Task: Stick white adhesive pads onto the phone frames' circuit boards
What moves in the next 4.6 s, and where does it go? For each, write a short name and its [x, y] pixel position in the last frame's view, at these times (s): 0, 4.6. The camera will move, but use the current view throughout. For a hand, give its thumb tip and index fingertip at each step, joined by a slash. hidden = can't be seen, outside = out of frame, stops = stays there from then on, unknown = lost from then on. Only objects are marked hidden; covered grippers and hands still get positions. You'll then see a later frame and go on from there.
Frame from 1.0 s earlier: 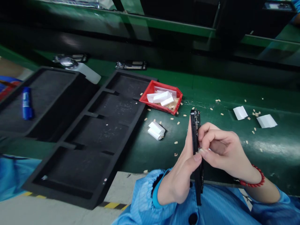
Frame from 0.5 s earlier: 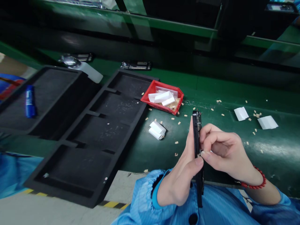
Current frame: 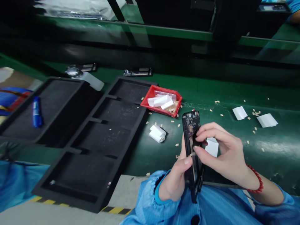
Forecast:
black phone frame: [194, 154] [224, 83]

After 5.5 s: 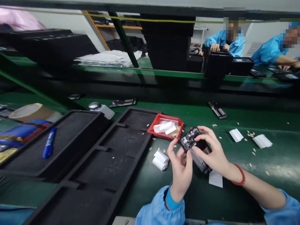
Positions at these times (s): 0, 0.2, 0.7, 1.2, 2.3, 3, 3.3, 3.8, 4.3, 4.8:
black phone frame: [196, 149] [198, 150] [196, 149] [193, 155] [193, 153] [192, 165] [190, 160] [191, 162] [191, 159] [193, 159]
left hand: [188, 149]/[180, 141] [189, 151]/[190, 152] [187, 152]/[190, 150] [183, 150]/[189, 151] [185, 154]/[189, 151] [181, 146]/[179, 140] [186, 150]/[180, 140] [188, 159]/[179, 148] [187, 160]/[176, 151] [188, 157]/[178, 151]
right hand: [194, 148]/[195, 142] [192, 145]/[190, 147] [189, 147]/[189, 148] [192, 148]/[192, 150] [192, 154]/[197, 153] [174, 118]/[172, 120] [196, 148]/[196, 150] [195, 156]/[194, 158] stops

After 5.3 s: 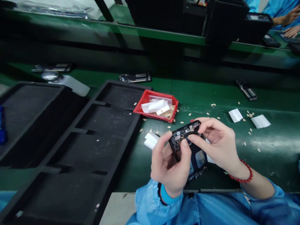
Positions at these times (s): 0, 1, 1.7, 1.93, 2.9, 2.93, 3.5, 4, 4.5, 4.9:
black phone frame: [191, 151] [193, 139] [197, 140] [197, 140] [197, 140] [197, 140] [188, 147] [200, 156] [203, 160] [203, 160]
white adhesive pad sheet: [210, 156] [218, 165] [211, 147] [211, 152] [212, 156] [210, 156] [215, 159] stops
left hand: [184, 140]/[171, 129] [199, 136]/[199, 128] [203, 136]/[201, 132] [203, 137]/[204, 137] [203, 139]/[206, 140] [203, 139]/[205, 140] [182, 135]/[171, 118] [194, 151]/[206, 137] [208, 159]/[207, 125] [205, 154]/[204, 124]
right hand: [189, 137]/[201, 135] [223, 142]/[225, 145] [209, 137]/[206, 136] [210, 136]/[209, 139] [214, 142]/[209, 145] [215, 142]/[210, 146] [207, 158]/[213, 159] [199, 156]/[207, 161] [200, 164]/[210, 168] [201, 164]/[210, 169]

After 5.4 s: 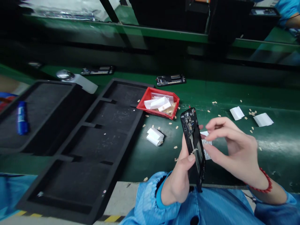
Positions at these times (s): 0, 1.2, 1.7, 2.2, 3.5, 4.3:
black phone frame: [194, 148] [207, 143] [240, 99] [258, 73] [259, 84] [259, 84]
black phone frame: [171, 80] [171, 80] [171, 80] [171, 80] [194, 125] [195, 125]
right hand: [202, 147]/[203, 147] [198, 151]/[191, 155] unknown

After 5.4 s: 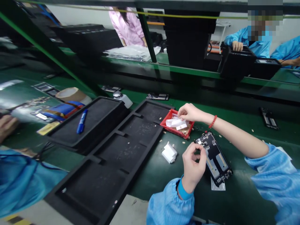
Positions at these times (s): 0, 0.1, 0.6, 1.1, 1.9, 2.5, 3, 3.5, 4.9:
black phone frame: [213, 157] [214, 157] [212, 159] [212, 157] [208, 152] [208, 151] [207, 151] [207, 151] [207, 155]
left hand: [204, 148]/[205, 153] [204, 148]/[205, 153] [199, 147]/[199, 157] [203, 152]/[201, 165] [203, 155]/[200, 142] [206, 156]/[200, 141] [203, 153]/[198, 141] [203, 153]/[196, 140] [203, 148]/[198, 135]
right hand: [178, 118]/[180, 119] [179, 119]/[181, 120] [197, 113]/[199, 114] [211, 153]/[212, 155] [211, 149]/[210, 153] [211, 150]/[210, 153] [214, 155]/[206, 149] [213, 154]/[206, 148] [209, 148]/[217, 146]

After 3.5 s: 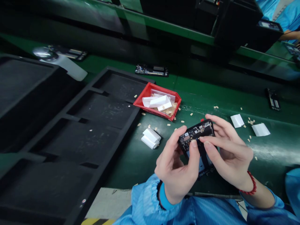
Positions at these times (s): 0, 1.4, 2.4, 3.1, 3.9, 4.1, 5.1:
black phone frame: [200, 148] [198, 151] [195, 174] [210, 185] [196, 156] [197, 158] [192, 174]
white adhesive pad sheet: [203, 156] [203, 156] [203, 156] [203, 140] [204, 166] [207, 169] [210, 142]
left hand: [192, 141]/[183, 127] [192, 135]/[186, 119] [189, 150]/[188, 138] [197, 154]/[196, 138] [202, 149]/[204, 152] [203, 149]/[205, 151] [198, 158]/[200, 134]
right hand: [205, 143]/[198, 140] [199, 136]/[210, 133] [216, 145]/[217, 140] [208, 140]/[207, 140] [220, 150]/[216, 150] [220, 149]/[215, 150] [203, 135]/[199, 129]

